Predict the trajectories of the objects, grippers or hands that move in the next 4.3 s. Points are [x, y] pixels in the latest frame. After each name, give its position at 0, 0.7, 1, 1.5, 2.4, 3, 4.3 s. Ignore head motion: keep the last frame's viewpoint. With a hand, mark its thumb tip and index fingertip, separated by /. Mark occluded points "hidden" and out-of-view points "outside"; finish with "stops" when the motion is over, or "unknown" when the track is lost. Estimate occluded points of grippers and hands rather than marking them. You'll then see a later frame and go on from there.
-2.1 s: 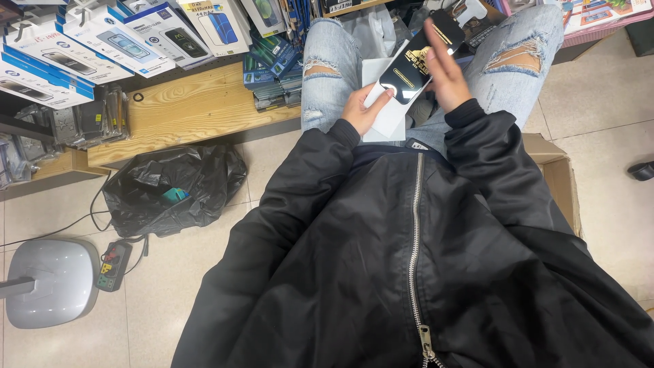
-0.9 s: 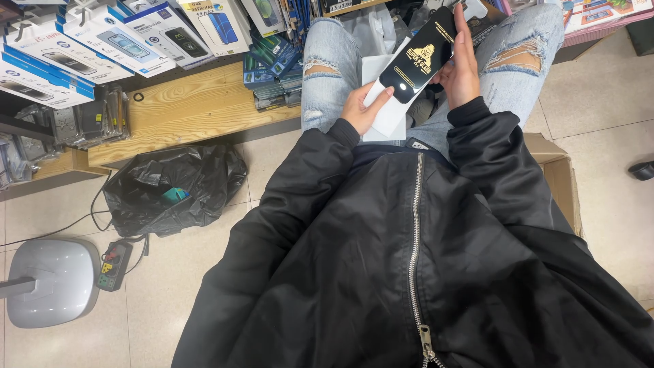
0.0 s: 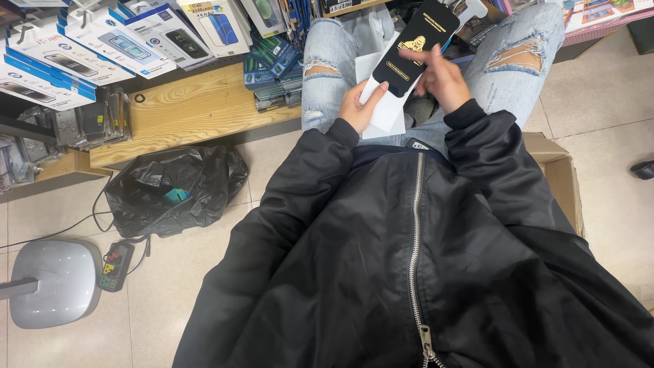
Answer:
black screen protector with gold logo: [415, 47] [416, 50] [408, 45] [414, 47] [399, 42] [409, 44] [440, 35]
right hand: [437, 46]/[402, 52] [447, 39]/[437, 17] [407, 73]/[385, 66] [447, 40]/[424, 52] [397, 96]/[384, 69] [430, 51]/[430, 52] [448, 40]/[449, 31]

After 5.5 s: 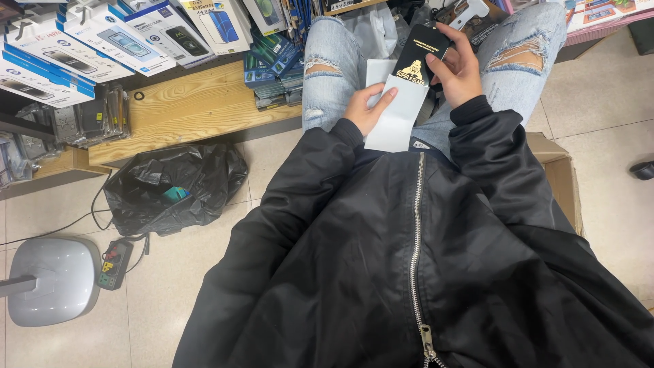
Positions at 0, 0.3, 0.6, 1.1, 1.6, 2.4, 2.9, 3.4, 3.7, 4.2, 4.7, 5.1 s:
black screen protector with gold logo: [416, 63] [410, 60] [426, 46] [411, 52] hidden hidden hidden hidden hidden hidden hidden hidden
white paper sleeve: [396, 113] [393, 112] [399, 100] [397, 95] [394, 95] [437, 59] [574, 121] [501, 224] [506, 221] hidden hidden hidden
white paper sleeve: hidden hidden hidden hidden hidden [384, 102] [385, 102] [392, 100] [394, 100] [383, 102] [387, 101] [398, 97]
left hand: [394, 90]/[401, 92] [391, 86]/[397, 89] [391, 86]/[396, 92] [387, 83]/[393, 88] [383, 81]/[389, 91] [374, 78]/[394, 88] [376, 79]/[394, 91] [387, 81]/[402, 89] [389, 80]/[404, 88] [376, 89]/[390, 85] [387, 89]/[394, 87] [394, 87]/[394, 72]
right hand: [428, 55]/[437, 27] [414, 70]/[419, 41] [427, 59]/[438, 32] [412, 73]/[414, 50] [405, 87]/[408, 59] [455, 53]/[459, 52] [592, 126]/[597, 131] [495, 233]/[505, 237] [498, 224]/[509, 226] [548, 176]/[557, 176] [456, 39]/[453, 38] [415, 64]/[418, 56]

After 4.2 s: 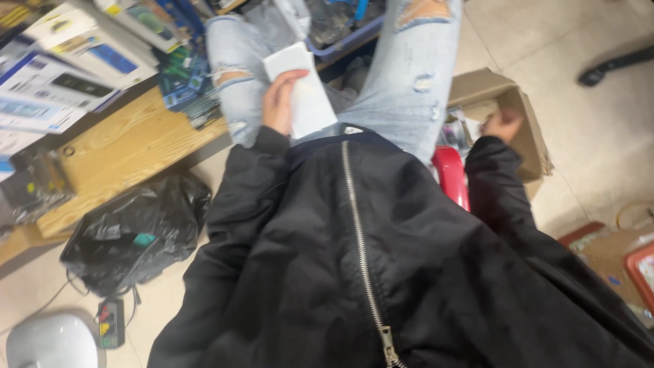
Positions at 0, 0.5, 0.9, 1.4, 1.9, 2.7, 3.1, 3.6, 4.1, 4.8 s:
black screen protector with gold logo: hidden hidden hidden hidden hidden [345, 4] outside [334, 26] [313, 29] [301, 26]
white paper sleeve: [304, 92] [304, 91] [313, 84] [316, 72] [321, 74] [320, 73] [312, 66] [318, 91] [307, 95] [303, 93]
white paper sleeve: hidden hidden [273, 57] [280, 58] [284, 60] [285, 60] [273, 58] [281, 56] [271, 58] [265, 57]
left hand: [291, 81]/[304, 72] [299, 79]/[305, 74] [303, 76]/[299, 59] [310, 82]/[308, 72] [316, 86]/[315, 74] [311, 84]/[313, 85] [299, 73]/[299, 67] [306, 78]/[312, 66] [296, 72]/[304, 82] [290, 68]/[298, 75]
right hand: [499, 111]/[508, 109] [349, 6]/[346, 5] [319, 44]/[320, 34] [335, 23]/[336, 30] [336, 25]/[337, 34] outside/[367, 18] outside [351, 1]/outside [330, 14]/outside [304, 51]/[286, 39]

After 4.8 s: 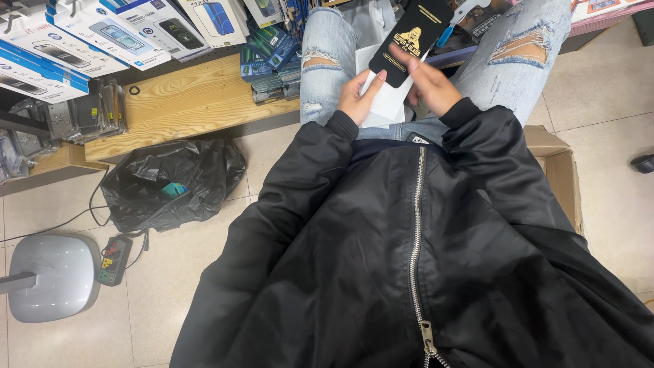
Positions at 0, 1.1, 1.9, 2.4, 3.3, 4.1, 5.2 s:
black screen protector with gold logo: [411, 39] [423, 50] [420, 48] [422, 51] [413, 40] [403, 36] [417, 44]
left hand: [384, 74]/[387, 82] [392, 80]/[381, 97] [389, 78]/[379, 95] [391, 80]/[391, 92] [385, 75]/[387, 86] [380, 71]/[383, 80] [388, 78]/[390, 88]
right hand: [411, 61]/[392, 47] [434, 40]/[416, 26] [404, 72]/[387, 59] [443, 35]/[458, 5] [429, 45]/[401, 52] [411, 63]/[398, 42] [434, 42]/[441, 9]

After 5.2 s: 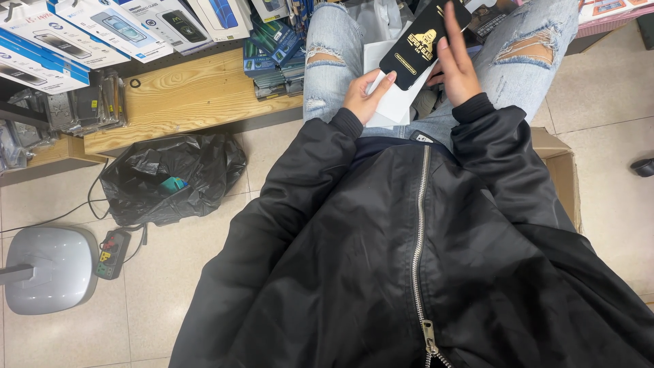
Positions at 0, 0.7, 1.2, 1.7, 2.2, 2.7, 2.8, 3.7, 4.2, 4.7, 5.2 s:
black screen protector with gold logo: [424, 42] [427, 44] [425, 44] [429, 45] [430, 46] [424, 56] [413, 68] [468, 24] [452, 35] [442, 43] [437, 46]
white paper sleeve: [394, 100] [396, 103] [394, 104] [396, 104] [397, 103] [390, 112] [389, 121] [399, 103] stops
left hand: [394, 76]/[395, 86] [395, 77]/[394, 90] [394, 78]/[397, 85] [395, 78]/[383, 95] [396, 77]/[389, 94] [381, 60]/[396, 66] [384, 64]/[399, 74] [399, 81]/[394, 92] [396, 78]/[399, 86] stops
right hand: [441, 40]/[450, 7] [419, 59]/[406, 43] [407, 75]/[400, 45] [421, 59]/[403, 53] [450, 36]/[497, 2] [439, 48]/[440, 30] [424, 60]/[425, 45] [491, 21]/[497, 9] [471, 28]/[474, 14] [454, 36]/[453, 22] [446, 40]/[465, 17]

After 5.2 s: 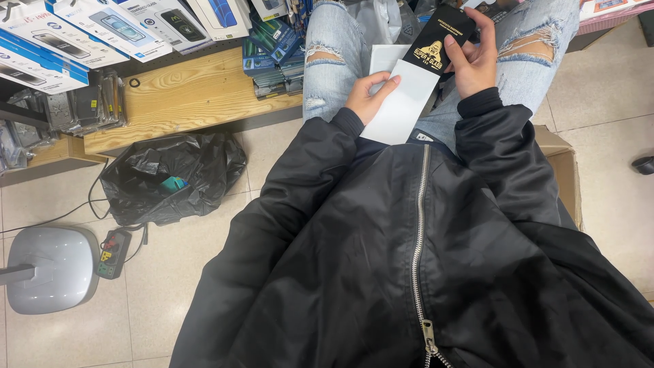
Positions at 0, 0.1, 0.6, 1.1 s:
black screen protector with gold logo: [438, 43] [436, 43] [422, 45] [431, 35]
right hand: [448, 37]/[466, 13] [446, 38]/[465, 14] [430, 51]/[434, 29] [430, 51]/[442, 22]

